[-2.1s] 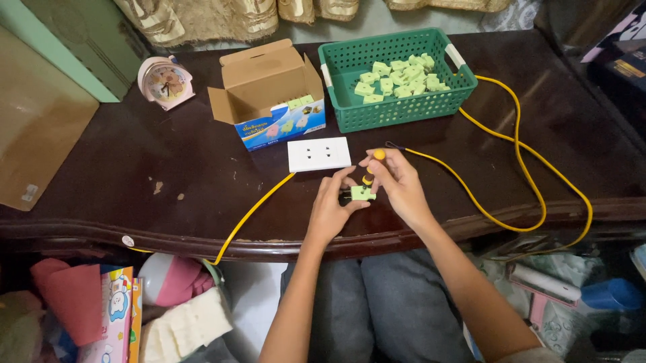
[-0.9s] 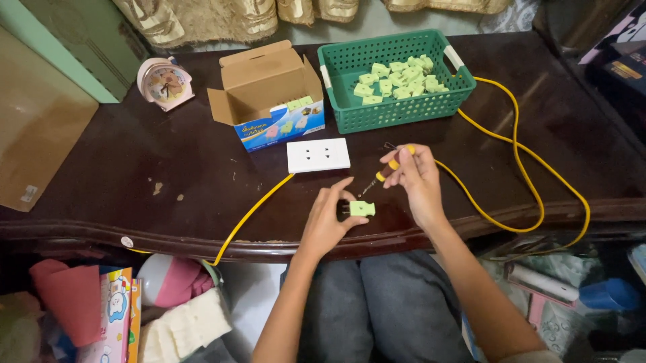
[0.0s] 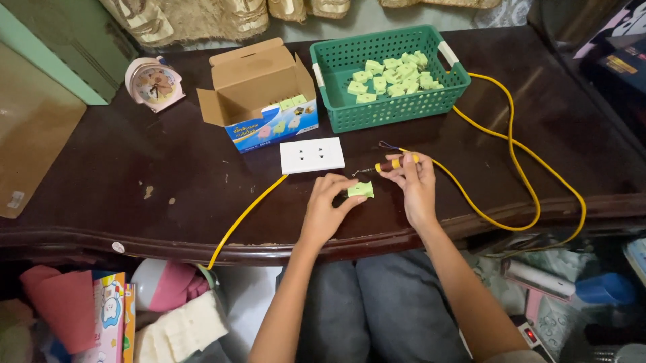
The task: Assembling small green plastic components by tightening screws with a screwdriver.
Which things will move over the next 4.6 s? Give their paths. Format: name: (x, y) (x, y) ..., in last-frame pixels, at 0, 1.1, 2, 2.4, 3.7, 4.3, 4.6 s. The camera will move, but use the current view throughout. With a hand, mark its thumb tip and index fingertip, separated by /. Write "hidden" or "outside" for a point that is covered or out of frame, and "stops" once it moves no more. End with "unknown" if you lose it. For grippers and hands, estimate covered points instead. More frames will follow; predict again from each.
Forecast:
yellow and maroon screwdriver: (390, 165) (396, 166) (396, 163) (381, 174) (376, 177) (377, 180) (376, 175)
green plug cover half: (360, 189) (366, 203) stops
metal plug pin with screw: hidden hidden (345, 185) (345, 164) (348, 166) stops
left hand: (364, 200)/(357, 187) (373, 197)/(356, 177) (343, 182)/(341, 186) (339, 174)/(340, 171) (347, 173)/(345, 165) stops
right hand: (411, 154)/(405, 154) (423, 153)/(415, 156) (397, 161)/(385, 158) (374, 177)/(373, 170) (367, 179)/(370, 176) (367, 183)/(372, 173) (369, 178)/(372, 169)

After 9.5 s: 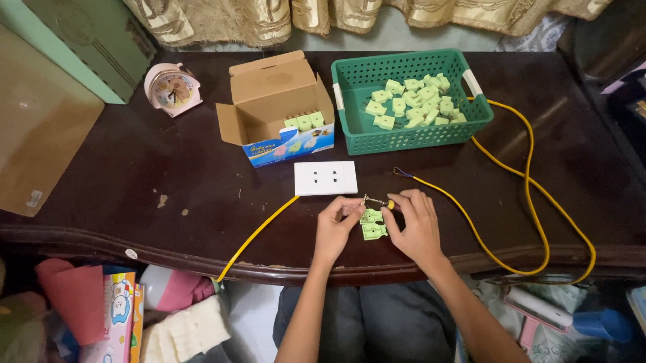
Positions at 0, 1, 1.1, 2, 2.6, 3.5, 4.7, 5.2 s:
metal plug pin with screw: (364, 200) (363, 199) (364, 200) (359, 200) (353, 208) hidden hidden hidden
metal plug pin with screw: hidden hidden hidden (358, 219) (358, 219) (354, 189) (363, 195) (364, 193)
left hand: (366, 210)/(364, 202) (367, 211)/(365, 202) (366, 211)/(364, 202) (354, 209)/(356, 201) (348, 210)/(347, 207) (347, 195)/(350, 200) (361, 202)/(359, 192) (365, 202)/(363, 194)

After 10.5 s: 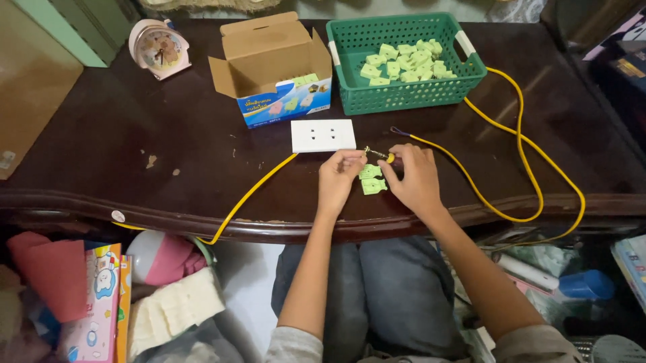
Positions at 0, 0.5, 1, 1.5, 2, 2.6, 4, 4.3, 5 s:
yellow and maroon screwdriver: (392, 158) (391, 156) (391, 158) (392, 158) (387, 157) (386, 159) (389, 157) (389, 158) (443, 136)
metal plug pin with screw: (365, 150) (365, 151) (366, 151) (366, 151) (361, 152) (360, 153) (359, 154) (359, 154) (353, 155)
left hand: (364, 162)/(363, 153) (364, 163)/(364, 154) (364, 162)/(364, 154) (365, 161)/(364, 154) (360, 163)/(360, 155) (359, 163)/(358, 155) (359, 165)/(359, 157) (358, 165)/(358, 157) (350, 160)/(352, 157)
right hand: (380, 164)/(391, 154) (385, 159)/(389, 154) (383, 161)/(391, 154) (380, 162)/(391, 154) (382, 161)/(385, 154) (378, 166)/(387, 153) (381, 161)/(387, 154) (381, 162)/(386, 154) (433, 142)/(439, 132)

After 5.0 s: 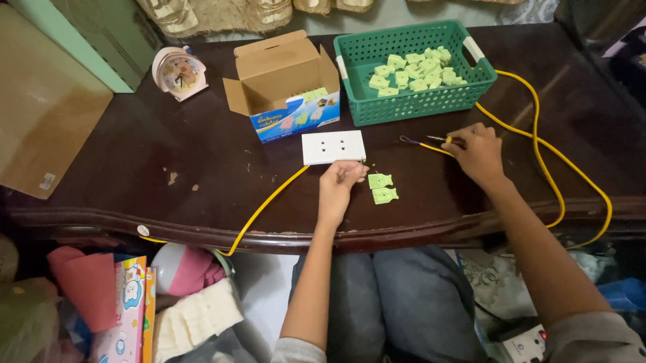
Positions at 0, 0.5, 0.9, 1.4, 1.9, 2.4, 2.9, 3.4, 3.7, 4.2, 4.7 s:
metal plug pin with screw: (362, 163) (360, 162) (361, 171) (361, 171) (362, 172) (357, 171) (360, 174) (366, 175) stops
left hand: (360, 168)/(362, 165) (359, 170)/(354, 160) (359, 174)/(354, 157) (357, 174)/(351, 160) (356, 177)/(349, 174) (350, 174)/(347, 174) (356, 175)/(356, 164) (360, 173)/(361, 168) (360, 176)/(367, 175) (359, 175)/(366, 175) (358, 177)/(362, 182)
right hand: (444, 147)/(450, 136) (430, 154)/(437, 154) (395, 169)/(397, 168) (403, 169)/(403, 168) (408, 169)/(407, 166) (402, 169)/(401, 167) (403, 175)/(400, 175) (409, 179)/(405, 177) stops

